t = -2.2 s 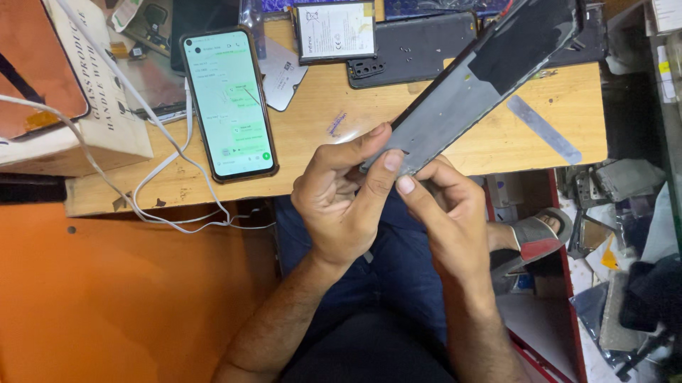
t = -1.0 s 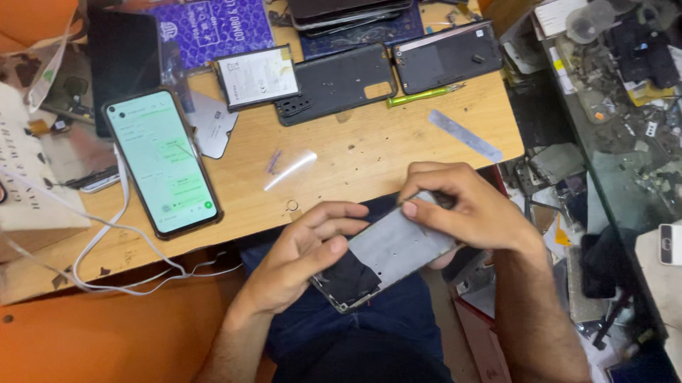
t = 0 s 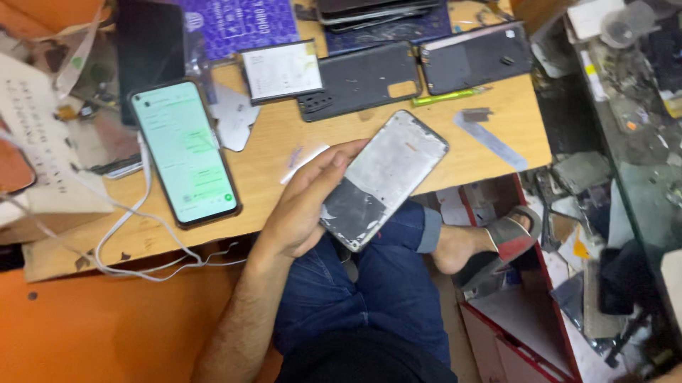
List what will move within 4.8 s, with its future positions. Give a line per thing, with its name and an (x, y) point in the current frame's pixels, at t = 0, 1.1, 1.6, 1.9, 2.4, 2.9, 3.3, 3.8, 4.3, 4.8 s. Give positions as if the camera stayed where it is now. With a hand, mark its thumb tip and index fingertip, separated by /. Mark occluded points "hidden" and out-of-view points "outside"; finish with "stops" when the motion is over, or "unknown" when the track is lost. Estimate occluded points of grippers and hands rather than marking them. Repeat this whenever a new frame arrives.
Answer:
silver and black phone frame: (383, 180) (372, 179) (373, 179) (376, 179) (377, 182) (377, 182) (376, 184) (350, 184) (312, 199) (337, 218)
needle-tip squeeze bottle: hidden (412, 138) (410, 142) (428, 132) (459, 110) (482, 100) (504, 110) hidden hidden hidden
left hand: (339, 158)/(367, 147) (300, 130)/(371, 145) (300, 129)/(371, 144) (300, 129)/(372, 144) (301, 132)/(373, 147) (300, 132)/(374, 146) (294, 134)/(368, 149) (293, 139)/(344, 150) (271, 177)/(295, 162) (308, 196)/(326, 183)
right hand: (661, 302)/outside (423, 128)/(403, 120) (430, 129)/(403, 122) (442, 121)/(426, 118) (480, 116)/(462, 99) (504, 111)/(494, 97) (486, 128)/(509, 98) outside unknown

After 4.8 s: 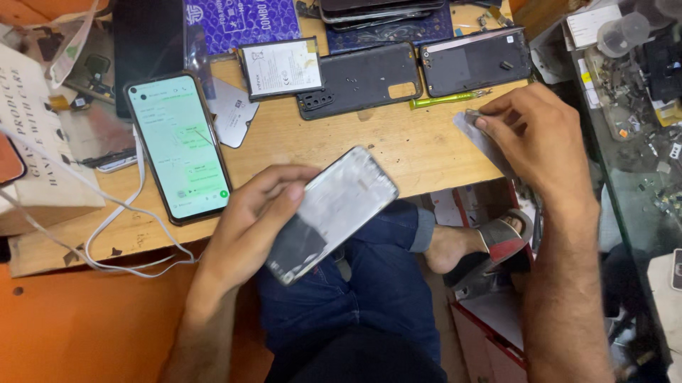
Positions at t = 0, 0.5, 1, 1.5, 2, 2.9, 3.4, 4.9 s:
silver and black phone frame: (328, 215) (405, 164) (408, 169) (402, 168) (399, 169) (396, 170) (394, 171) (390, 177)
small razor blade: (474, 117) (434, 148) (437, 130) (432, 125) (427, 130) (421, 134) (397, 157) (397, 158)
left hand: (300, 192)/(319, 180) (398, 159)/(397, 135) (411, 226)/(377, 148) (393, 222)/(372, 154) (390, 223)/(370, 154) (390, 226)/(361, 152) (390, 228)/(359, 154) (388, 229)/(354, 153)
right hand: (484, 124)/(493, 110) (445, 154)/(453, 136) (443, 131)/(452, 119) (430, 124)/(440, 117) (423, 129)/(432, 123) (416, 138)/(424, 131) (403, 143)/(410, 136) (402, 156)/(409, 147)

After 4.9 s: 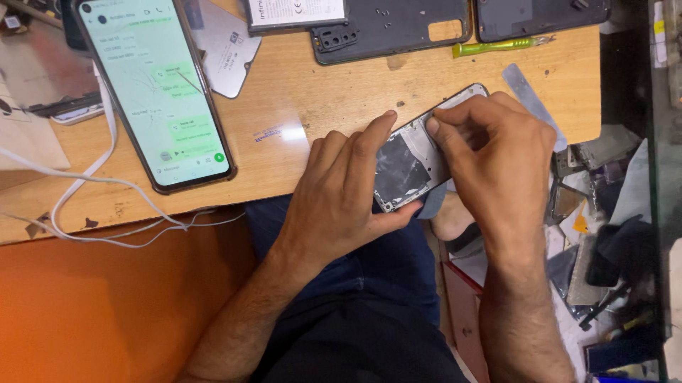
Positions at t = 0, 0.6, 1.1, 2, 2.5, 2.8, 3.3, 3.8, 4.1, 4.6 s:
small razor blade: (429, 121) (427, 122) (438, 117) (429, 125) (427, 124) (419, 129) (425, 127) (414, 134) (427, 127) (421, 130)
right hand: (442, 120)/(453, 110) (435, 119)/(446, 105) (446, 120)/(455, 110) (436, 125)/(446, 117) (431, 124)/(440, 115) (429, 128)/(439, 119) (427, 128)/(436, 118) (429, 131)/(437, 120) (427, 131)/(437, 120) (422, 131)/(430, 120)

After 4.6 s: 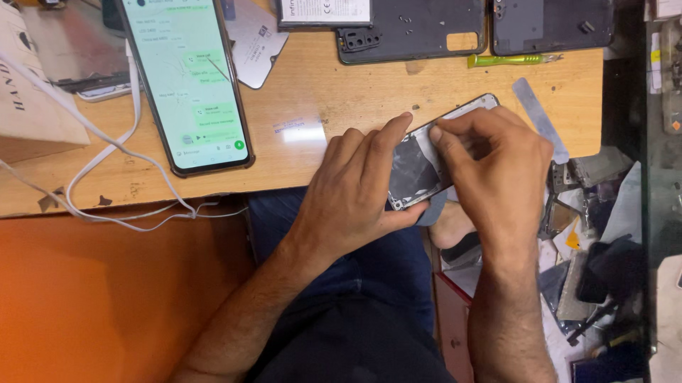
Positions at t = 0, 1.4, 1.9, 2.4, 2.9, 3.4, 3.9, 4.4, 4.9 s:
silver and black phone frame: (441, 152) (437, 153) (437, 154) (451, 147) (453, 144) (444, 142) (433, 144) (431, 143) (443, 141)
small razor blade: (434, 131) (494, 101) (491, 103) (482, 107) (454, 124) (439, 129) (465, 121) (457, 123) (439, 131)
left hand: (421, 209)/(405, 116) (424, 206)/(413, 120) (425, 207)/(413, 123) (428, 209)/(412, 119) (430, 209)/(413, 120) (431, 209)/(420, 119) (429, 211)/(401, 130) (422, 209)/(396, 132) (418, 209)/(394, 132)
right hand: (435, 131)/(443, 122) (506, 89)/(511, 89) (499, 93)/(505, 96) (487, 96)/(495, 97) (467, 106)/(475, 108) (460, 113)/(468, 111) (474, 116)/(480, 109) (450, 120)/(460, 115) (432, 130)/(441, 125)

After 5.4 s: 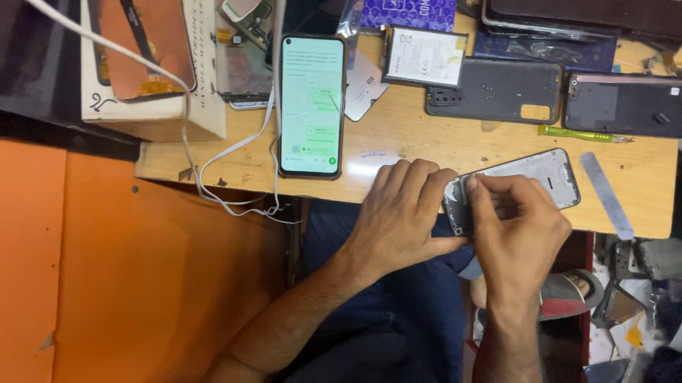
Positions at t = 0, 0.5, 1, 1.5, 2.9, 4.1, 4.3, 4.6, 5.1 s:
silver and black phone frame: (509, 193) (511, 194) (513, 192) (511, 191) (523, 195) stops
small razor blade: (466, 188) (489, 190) (464, 189) (458, 188) hidden (633, 181) (627, 185) stops
left hand: (462, 238)/(452, 172) (465, 246)/(452, 173) (465, 250)/(448, 176) (463, 247)/(446, 176) (383, 105)/(340, 59) (481, 248)/(467, 164) (473, 233)/(466, 161) (474, 230)/(481, 182) (441, 320)/(450, 313)
right hand: (467, 184)/(477, 180) (496, 184)/(504, 180) (475, 182)/(484, 176) (466, 182)/(474, 176) outside (651, 184)/(668, 177) (672, 216)/(681, 213) (605, 304)/(596, 304) outside

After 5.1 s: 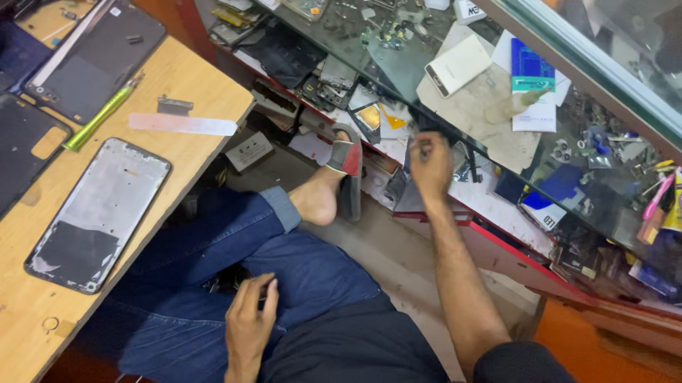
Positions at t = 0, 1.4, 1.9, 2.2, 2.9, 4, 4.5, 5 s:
silver and black phone frame: (99, 215) (99, 215) (78, 227) (77, 227) (79, 227) (93, 222) (91, 221) (95, 216)
dark blue cloth: hidden (245, 173) (147, 137) (120, 152) (123, 166) (108, 173) (53, 200) (38, 207)
left hand: (273, 282)/(269, 272) (178, 250)/(148, 243) (128, 254)/(113, 236) (130, 239)/(119, 233) (131, 238)/(125, 235) (142, 234)/(138, 228) (144, 240)/(135, 232) (151, 241)/(142, 228)
right hand: (409, 134)/(419, 127) (230, 148)/(236, 151) (132, 149)/(121, 134) (119, 165)/(99, 154) (131, 169)/(102, 165) (112, 181)/(88, 171) (64, 205)/(30, 198) (55, 210)/(23, 197)

